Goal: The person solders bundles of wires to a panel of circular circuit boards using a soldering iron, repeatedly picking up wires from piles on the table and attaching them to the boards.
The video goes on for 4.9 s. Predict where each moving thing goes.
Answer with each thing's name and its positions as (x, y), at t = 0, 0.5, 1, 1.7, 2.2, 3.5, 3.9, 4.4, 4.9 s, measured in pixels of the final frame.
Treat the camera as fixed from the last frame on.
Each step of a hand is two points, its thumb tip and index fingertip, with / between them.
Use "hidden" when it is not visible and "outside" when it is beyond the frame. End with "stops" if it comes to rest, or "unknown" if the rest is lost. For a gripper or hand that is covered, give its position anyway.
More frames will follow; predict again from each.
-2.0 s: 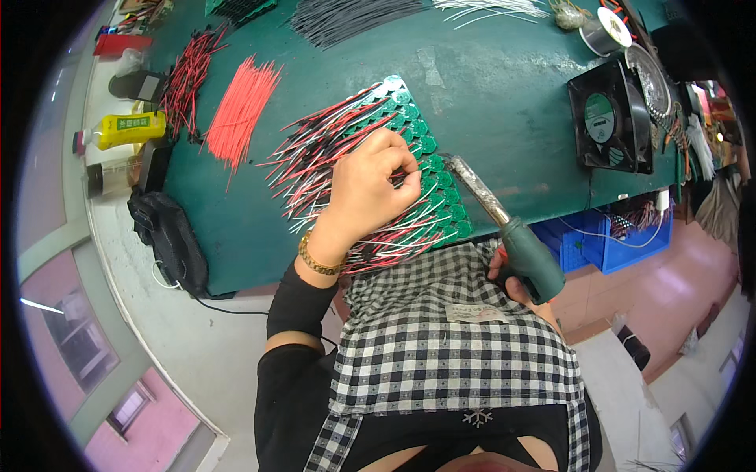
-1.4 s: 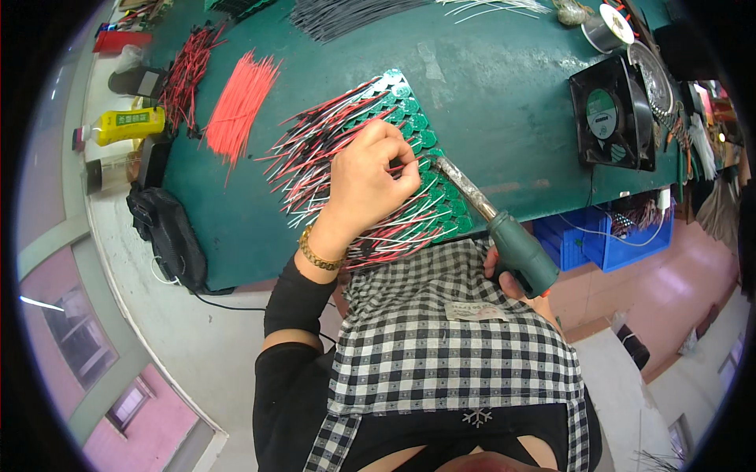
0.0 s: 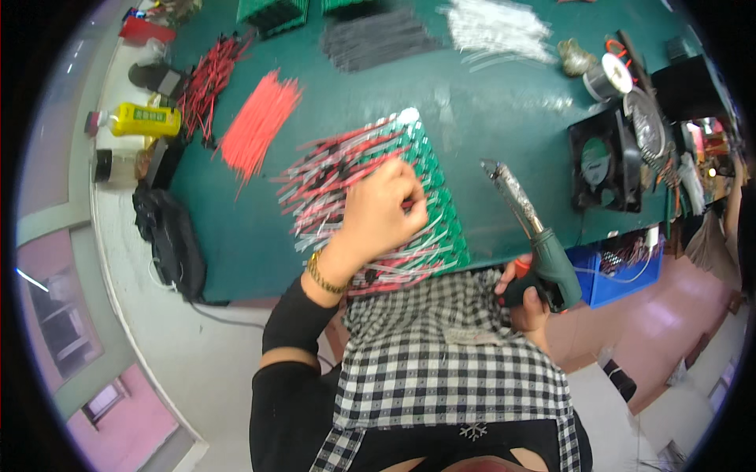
green soldering gun: (547, 250) (556, 201) (539, 192) (540, 193) (536, 193) (559, 213) (525, 279) (509, 291) (504, 289)
red and black wire lead: hidden hidden hidden hidden hidden (389, 175) (421, 220) (417, 224) (415, 225)
left hand: (415, 199)/(413, 199) (415, 210)/(412, 210) (252, 107)/(246, 114) (246, 111)/(239, 111) (219, 100)/(218, 99) (394, 177)/(402, 169) (427, 213)/(426, 213) (419, 221)/(418, 218) (415, 220)/(416, 219)
right hand: (529, 291)/(520, 255) (546, 234)/(532, 210) (529, 219)/(517, 201) (519, 222)/(512, 204) (516, 222)/(509, 206) (540, 250)/(535, 215) (505, 314)/(503, 282) (495, 323)/(492, 303) (491, 324)/(489, 307)

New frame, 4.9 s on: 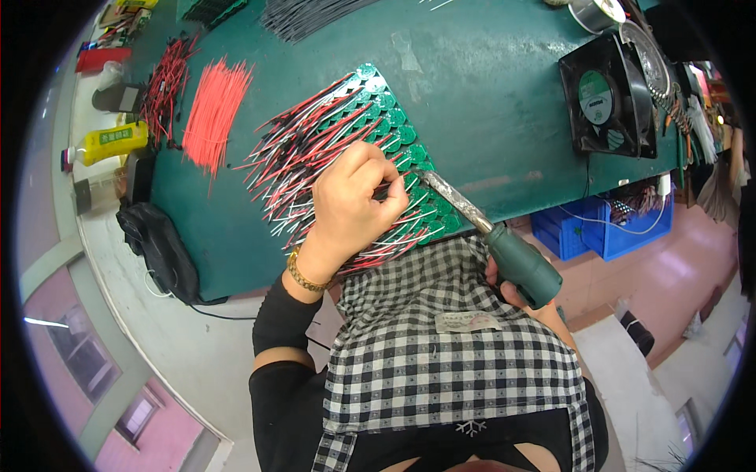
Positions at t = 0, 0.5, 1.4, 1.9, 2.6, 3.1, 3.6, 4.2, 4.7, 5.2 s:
green soldering gun: (506, 245) (515, 247) (510, 245) (528, 242) (541, 234) (535, 233) (524, 246) (514, 257) (525, 256) (521, 259)
left hand: (390, 180)/(389, 178) (392, 176)/(388, 177) (400, 179)/(395, 182) (402, 179)/(397, 182) (210, 80)/(207, 91) (177, 74)/(175, 74) (410, 202)/(408, 202) (400, 196)/(399, 200) (403, 193)/(401, 197) (405, 197)/(404, 197)
right hand: (494, 287)/(490, 267) (494, 279)/(495, 255) (499, 290)/(495, 262) (510, 282)/(504, 253) (522, 281)/(520, 236) (516, 279)/(514, 241) (505, 284)/(503, 258) (504, 296)/(499, 274) (504, 296)/(503, 270) (505, 302)/(505, 271)

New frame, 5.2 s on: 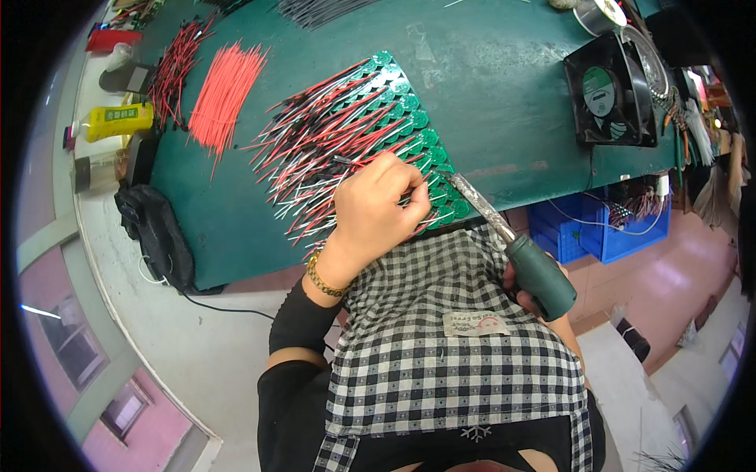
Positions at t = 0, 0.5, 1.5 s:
green soldering gun: (526, 254) (528, 249) (543, 230)
left hand: (414, 184)/(414, 183) (416, 183)/(415, 184) (193, 85)/(186, 92)
right hand: (509, 297)/(509, 266) (510, 292)/(511, 270) (527, 273)/(526, 234)

